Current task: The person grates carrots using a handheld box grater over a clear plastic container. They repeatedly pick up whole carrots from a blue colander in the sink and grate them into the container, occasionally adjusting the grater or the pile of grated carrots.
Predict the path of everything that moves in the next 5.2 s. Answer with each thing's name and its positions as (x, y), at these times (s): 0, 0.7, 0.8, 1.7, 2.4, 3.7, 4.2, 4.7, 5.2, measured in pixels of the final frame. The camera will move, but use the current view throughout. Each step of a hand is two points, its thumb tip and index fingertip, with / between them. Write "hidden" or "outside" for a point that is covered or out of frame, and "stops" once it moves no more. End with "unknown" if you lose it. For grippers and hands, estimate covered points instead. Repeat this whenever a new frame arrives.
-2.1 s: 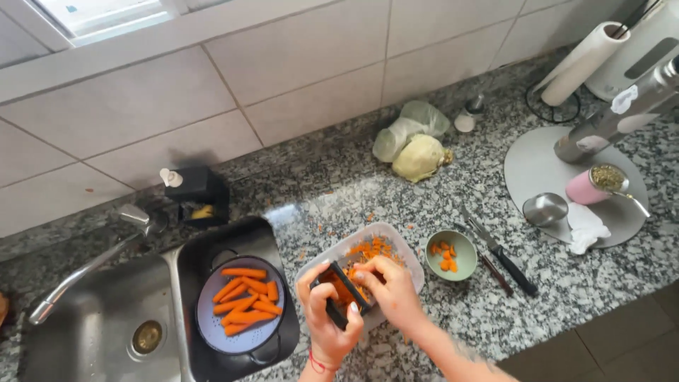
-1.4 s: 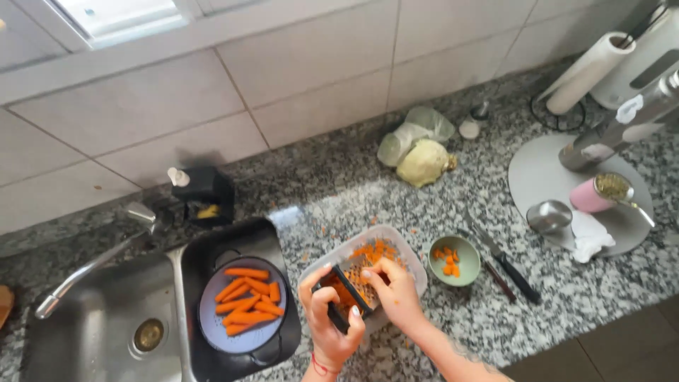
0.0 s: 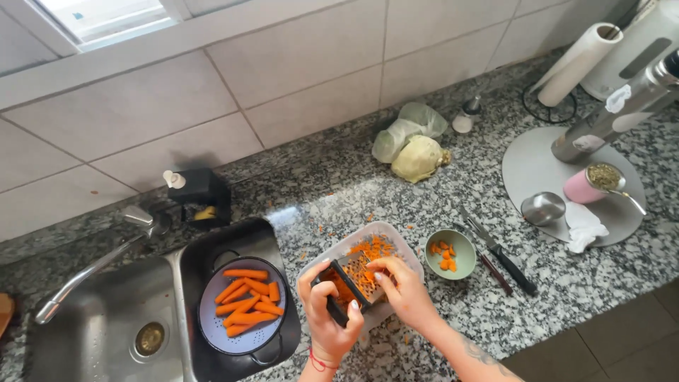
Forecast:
short carrot stub: (370, 274) (387, 285) (385, 278) (374, 270) (368, 270) (367, 264) (368, 264) (385, 262) hidden
right hand: (377, 271)/(369, 269) (388, 288)/(382, 280) (386, 281)/(380, 272) (370, 270)/(369, 271) (364, 263)/(374, 272) (363, 267)/(376, 276) (364, 267)/(374, 277) (383, 254)/(387, 267) (400, 266)/(378, 259)

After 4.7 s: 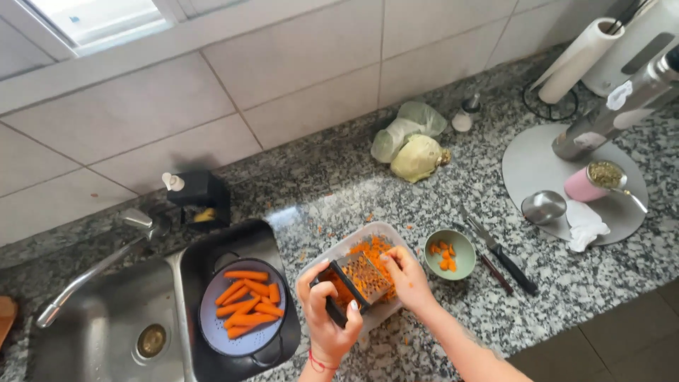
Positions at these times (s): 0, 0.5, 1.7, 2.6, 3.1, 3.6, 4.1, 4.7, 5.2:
long peeled carrot: (254, 319) (254, 319) (254, 319) (254, 319) (241, 316) (349, 254) (382, 266) (375, 258) (372, 253)
left hand: (350, 293)/(336, 291) (350, 295)/(336, 293) (370, 302)/(332, 258) (238, 322)/(235, 315) (243, 306)/(242, 305) (352, 282)/(331, 248) (356, 293)/(338, 282) stops
right hand: (381, 251)/(386, 264) (398, 263)/(377, 256) (403, 261)/(404, 260) (443, 257)/(440, 250) (431, 244)/(429, 238) (373, 259)/(358, 242) (381, 253)/(394, 263) (371, 252)/(386, 261) (370, 244)/(384, 254)

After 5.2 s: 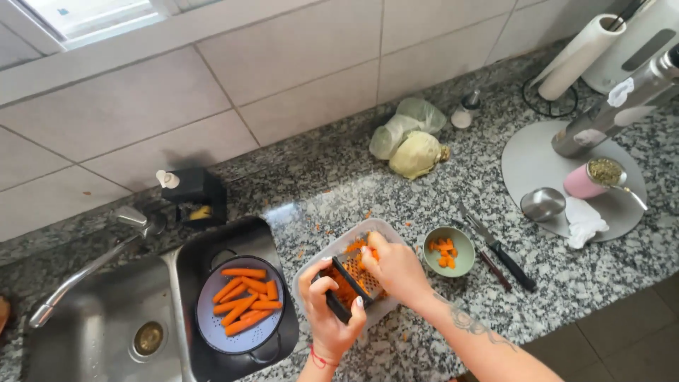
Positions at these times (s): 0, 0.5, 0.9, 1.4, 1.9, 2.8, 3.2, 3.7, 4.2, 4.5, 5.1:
long peeled carrot: (369, 257) (365, 256) (376, 256) (365, 249) (364, 266) (372, 267) (376, 262) (374, 260) (362, 262) (359, 262) (355, 259)
right hand: (367, 248)/(381, 258) (358, 258)/(373, 265) (363, 251)/(377, 258) (358, 250)/(372, 255) (356, 252)/(365, 261) (364, 263)/(378, 273) (371, 258)/(381, 269) (369, 253)/(370, 255) (359, 260)/(361, 260) (358, 260)/(360, 263) (352, 255)/(358, 259)

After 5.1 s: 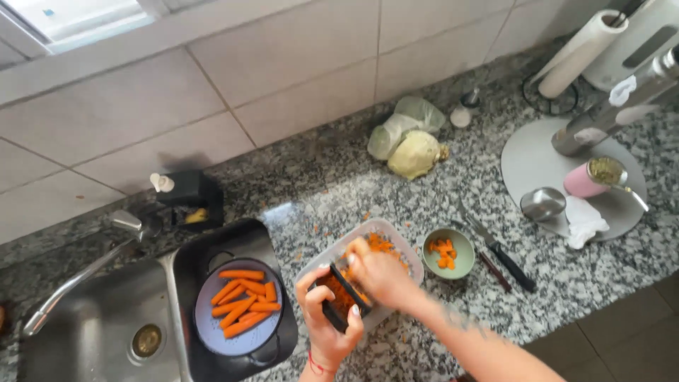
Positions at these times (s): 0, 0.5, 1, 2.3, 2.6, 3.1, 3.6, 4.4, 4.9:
box grater with black handle: (343, 292) (341, 299) (349, 297) (351, 291) (351, 290) (354, 292) (354, 299) (358, 288) (357, 301)
long peeled carrot: (353, 266) (350, 273) (371, 265) (372, 258) (371, 258) (377, 267) (375, 267) hidden hidden
right hand: (350, 263)/(356, 267) (350, 262)/(358, 264) (364, 265)/(367, 267) (363, 266)/(373, 277) (365, 266)/(376, 278) (374, 271)/(382, 281) (369, 262)/(386, 279) (367, 261)/(381, 287) (361, 266)/(376, 289)

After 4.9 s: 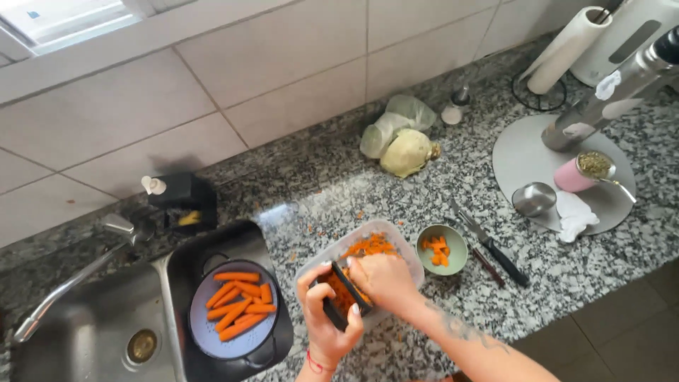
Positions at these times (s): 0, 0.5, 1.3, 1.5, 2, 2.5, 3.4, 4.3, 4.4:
right hand: (350, 256)/(366, 278) (362, 274)/(356, 268) (363, 272)/(366, 274) (363, 266)/(373, 275) (362, 264)/(372, 275) (362, 263)/(372, 274) (362, 263)/(373, 274) stops

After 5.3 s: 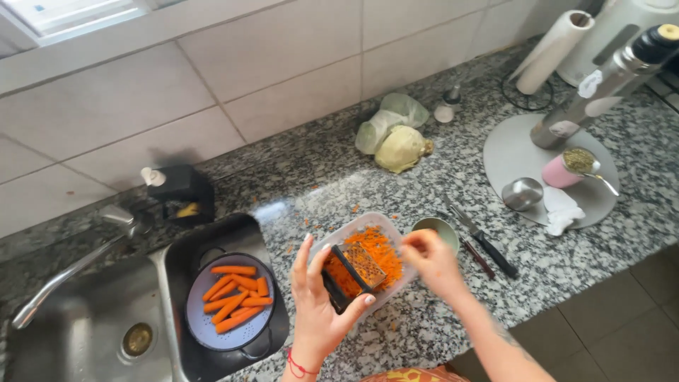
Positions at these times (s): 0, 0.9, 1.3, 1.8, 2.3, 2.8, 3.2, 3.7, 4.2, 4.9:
box grater with black handle: (351, 273) (341, 277) (341, 277) (346, 269) (342, 268) (313, 266) (287, 287) (281, 295) (280, 289) (335, 286)
slender peeled carrot: (257, 301) (242, 301) (304, 236) (391, 253) (398, 256) (397, 247) (385, 231) (362, 234) (356, 281) (361, 267)
left hand: (370, 295)/(331, 249) (254, 294)/(253, 292) (291, 248)/(285, 239) (378, 301)/(333, 243) (361, 293)/(324, 265) (342, 293)/(296, 266) (309, 315)/(257, 298) (297, 325)/(242, 309) (294, 318)/(240, 302) (352, 310)/(321, 290)
right hand: (403, 249)/(402, 245) (384, 237)/(378, 237) (363, 226)/(337, 216) (387, 241)/(399, 255) (405, 253)/(407, 253) (389, 248)/(389, 247) (377, 235)/(378, 231) (360, 236)/(362, 236) (352, 282)/(357, 290) (363, 255)/(374, 267)

